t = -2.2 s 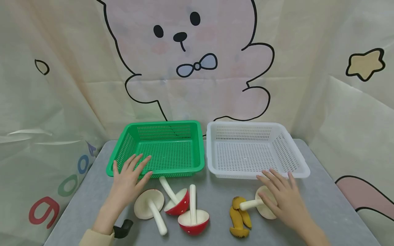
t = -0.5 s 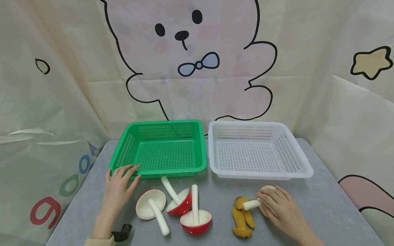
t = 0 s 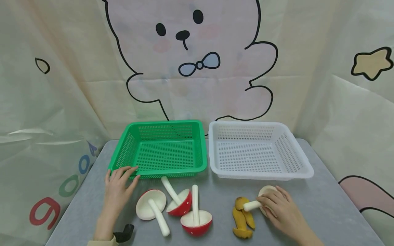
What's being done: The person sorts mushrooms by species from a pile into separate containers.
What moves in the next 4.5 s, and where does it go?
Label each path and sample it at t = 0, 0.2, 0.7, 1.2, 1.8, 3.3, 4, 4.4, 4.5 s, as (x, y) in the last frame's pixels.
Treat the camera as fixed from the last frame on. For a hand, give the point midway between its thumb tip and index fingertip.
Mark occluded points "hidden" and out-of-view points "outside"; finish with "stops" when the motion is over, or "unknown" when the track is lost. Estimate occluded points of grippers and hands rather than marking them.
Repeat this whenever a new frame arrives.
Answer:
red-capped toy mushroom with white stem: (262, 203) (262, 202) (263, 201) (262, 200) (257, 195) (229, 169) (207, 158) (194, 153) (192, 152)
right hand: (263, 206) (263, 205) (264, 203) (264, 202) (260, 197) (232, 171) (209, 159) (197, 154) (194, 154)

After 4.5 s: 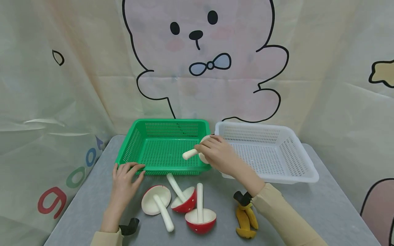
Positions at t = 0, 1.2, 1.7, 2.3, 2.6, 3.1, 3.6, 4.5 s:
red-capped toy mushroom with white stem: (200, 150) (185, 154) (190, 159) stops
right hand: (201, 152) (188, 157) (187, 153) (189, 154) (190, 158) (189, 170) (189, 185) (185, 206)

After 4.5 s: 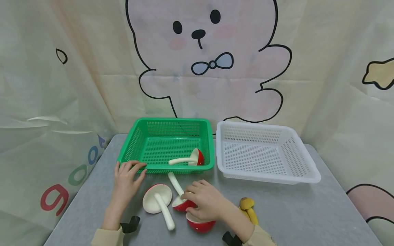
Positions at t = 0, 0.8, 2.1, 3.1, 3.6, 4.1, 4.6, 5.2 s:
red-capped toy mushroom with white stem: (183, 197) (183, 197) (183, 198) (182, 188) (181, 173) (182, 159) (181, 149) (181, 146)
right hand: (186, 205) (187, 206) (189, 205) (187, 196) (187, 178) (187, 162) (184, 150) (184, 146)

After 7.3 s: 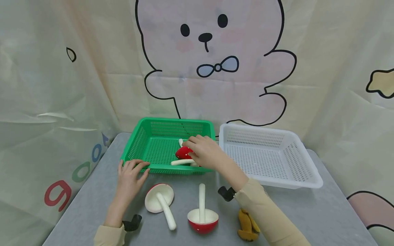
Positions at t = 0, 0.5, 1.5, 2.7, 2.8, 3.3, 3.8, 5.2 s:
red-capped toy mushroom with white stem: (203, 215) (203, 215) (203, 215) (203, 216) (203, 216) (202, 216) (202, 214) (190, 191)
right hand: (189, 151) (190, 164) (205, 197) (208, 229) (209, 230) (209, 231) (209, 228) (198, 202)

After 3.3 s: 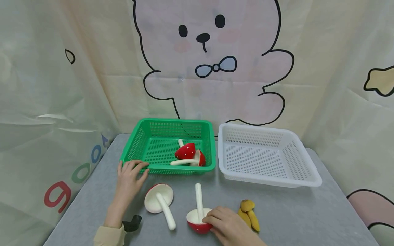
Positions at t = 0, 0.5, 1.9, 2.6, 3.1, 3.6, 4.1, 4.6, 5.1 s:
red-capped toy mushroom with white stem: (201, 215) (201, 214) (188, 191) (178, 168) (168, 156) (166, 153) (163, 153) (164, 152) (162, 156)
right hand: (208, 230) (208, 227) (197, 201) (185, 175) (175, 161) (171, 156) (166, 156) (166, 154) (169, 151)

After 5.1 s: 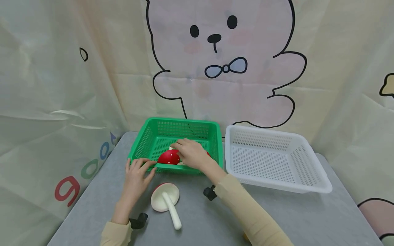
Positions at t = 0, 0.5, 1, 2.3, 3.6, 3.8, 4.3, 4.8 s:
red-capped toy mushroom with white stem: (167, 201) (167, 201) (167, 201) (167, 201) (172, 198) (171, 194) (177, 185) (186, 167)
right hand: (176, 151) (176, 153) (172, 168) (169, 187) (175, 183) (177, 180) (183, 170) (194, 153)

